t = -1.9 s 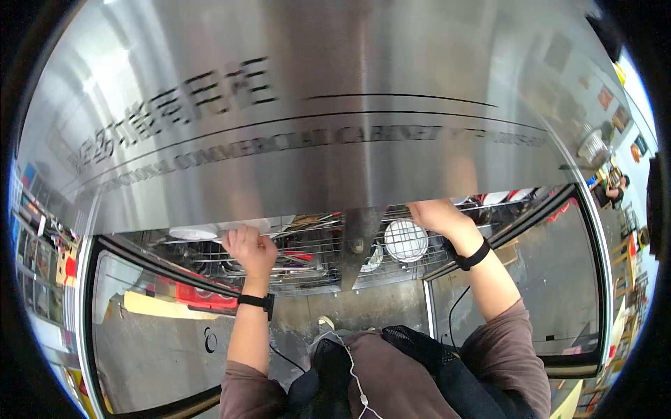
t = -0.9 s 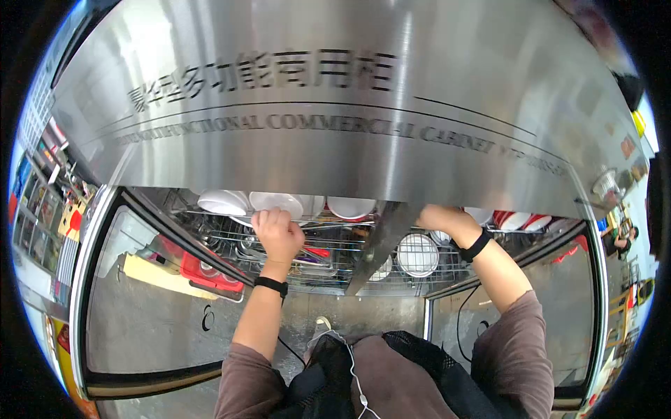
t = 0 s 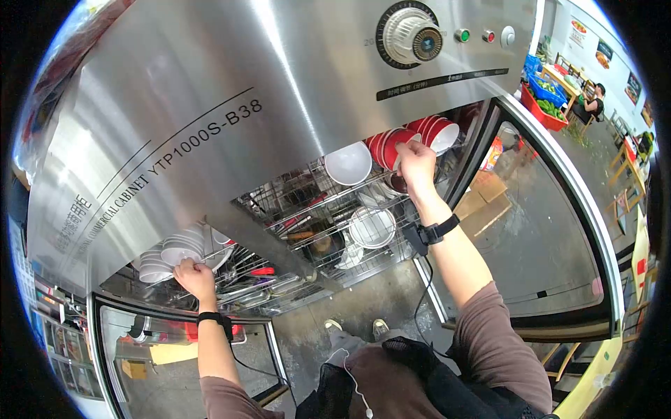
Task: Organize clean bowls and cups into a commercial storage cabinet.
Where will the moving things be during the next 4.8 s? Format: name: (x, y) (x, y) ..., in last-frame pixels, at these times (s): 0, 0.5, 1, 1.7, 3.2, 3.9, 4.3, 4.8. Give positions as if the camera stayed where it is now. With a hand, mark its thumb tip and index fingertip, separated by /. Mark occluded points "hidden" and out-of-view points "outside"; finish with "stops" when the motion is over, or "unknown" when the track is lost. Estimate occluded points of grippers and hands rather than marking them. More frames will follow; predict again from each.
red bowl with white interior: (402, 148) (330, 176) hidden hidden hidden hidden hidden hidden
red bowl with white interior: hidden (385, 153) (390, 158) (396, 162) (302, 198) (306, 183) stops
red bowl with white interior: (443, 137) (443, 137) (443, 137) (443, 137) (443, 137) (445, 134) (447, 130) (318, 170)
right hand: (398, 141)/(395, 146) (350, 188)/(348, 182) (279, 205)/(276, 198) (376, 157)/(388, 156) (326, 202)/(313, 194) (436, 128)/(435, 131) (448, 132)/(444, 131) (322, 178)/(318, 166)

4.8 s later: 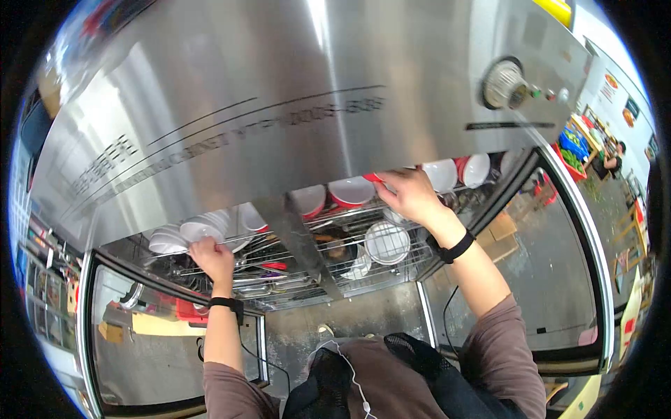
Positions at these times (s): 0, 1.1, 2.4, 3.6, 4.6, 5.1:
red bowl with white interior: hidden hidden hidden hidden (467, 164) (416, 174)
right hand: (377, 186)/(376, 175) (292, 175)/(294, 162) (481, 172)/(484, 168) unknown

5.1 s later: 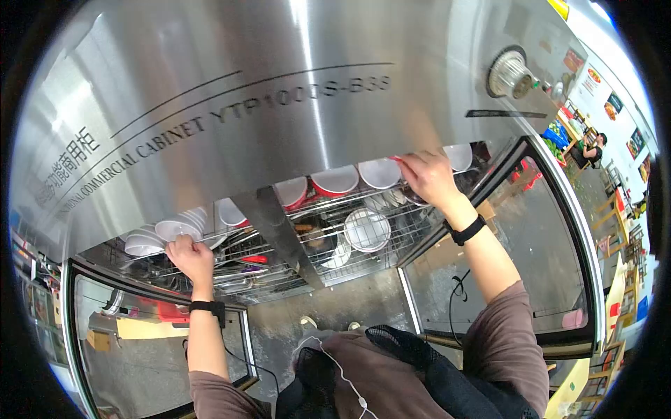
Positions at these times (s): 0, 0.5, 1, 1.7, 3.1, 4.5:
right hand: (402, 165)/(401, 156) (345, 147)/(345, 127) (374, 151)/(378, 134) (426, 167)/(427, 161) (295, 179)/(297, 172) (429, 165)/(427, 157)

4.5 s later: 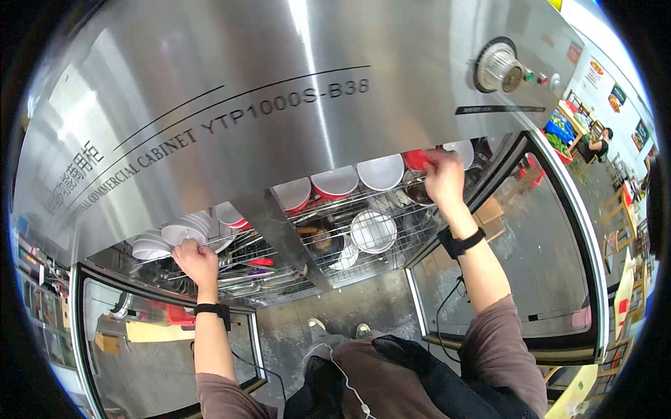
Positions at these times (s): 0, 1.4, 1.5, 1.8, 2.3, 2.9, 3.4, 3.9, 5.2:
red bowl with white interior: (417, 159) (336, 183) (336, 183) (336, 183) (336, 183) hidden hidden hidden hidden
red bowl with white interior: hidden (415, 170) (417, 170) (424, 157) (396, 165) (329, 194) (333, 182) (333, 182) hidden
red bowl with white interior: hidden hidden hidden hidden hidden hidden hidden (380, 165) (340, 174)
right hand: (428, 165)/(426, 157) (404, 164)/(411, 167) (408, 166)/(415, 167) (406, 166)/(410, 165) (400, 176)/(402, 169) (344, 195)/(337, 191) (367, 183)/(372, 178) (390, 173)/(390, 167) (393, 150)/(393, 138)

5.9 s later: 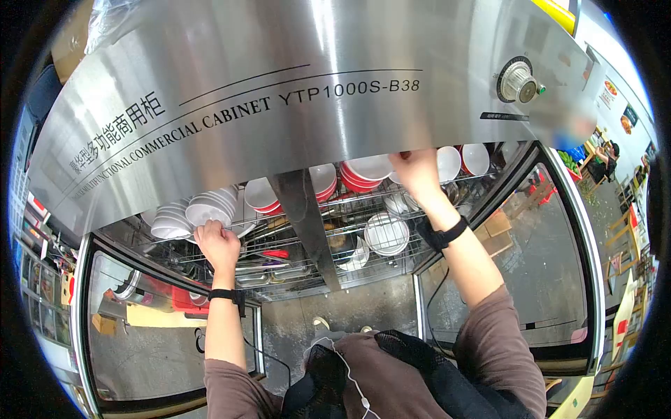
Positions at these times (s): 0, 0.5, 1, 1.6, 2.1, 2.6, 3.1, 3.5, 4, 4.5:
red bowl with white interior: hidden hidden hidden (406, 168) (420, 191) (321, 277) (235, 210) (268, 202) (258, 196) (258, 196)
left hand: (224, 233)/(222, 233) (223, 232)/(222, 232) (224, 232)/(222, 232) (224, 237)/(222, 231) (269, 270)/(271, 254) (299, 306)/(305, 295) (233, 226)/(231, 221) (256, 206)/(255, 202) (258, 219)/(246, 199) (259, 224)/(257, 222)
right hand: (393, 150)/(395, 142) (323, 145)/(326, 135) (363, 152)/(363, 137) (418, 150)/(419, 141) (440, 180)/(439, 175) (333, 258)/(333, 254) (314, 268)/(318, 261) (358, 281)/(364, 278) (424, 243)/(426, 241) (429, 173)/(436, 170)

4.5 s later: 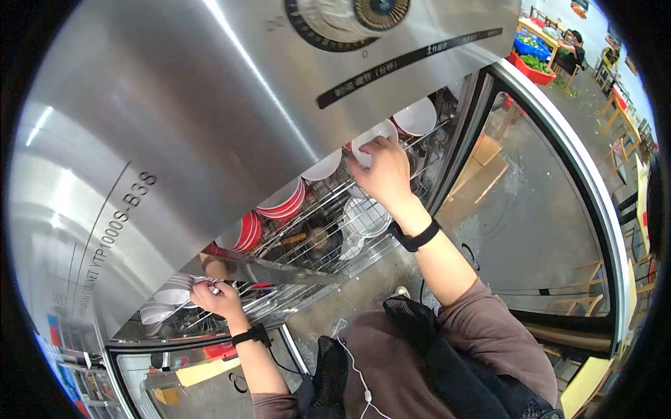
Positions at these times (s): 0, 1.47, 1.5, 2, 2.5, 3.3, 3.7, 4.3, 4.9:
red bowl with white interior: (415, 117) (417, 118) (416, 119) hidden hidden hidden (398, 132) (408, 116) (334, 169)
right hand: (354, 161)/(364, 153) (410, 132)/(407, 125) (411, 132)/(408, 124) (394, 130)/(390, 122) (299, 132)/(287, 127) (302, 144)/(299, 130) (381, 135)/(399, 142) (393, 116)/(401, 116) (334, 152)/(326, 144)

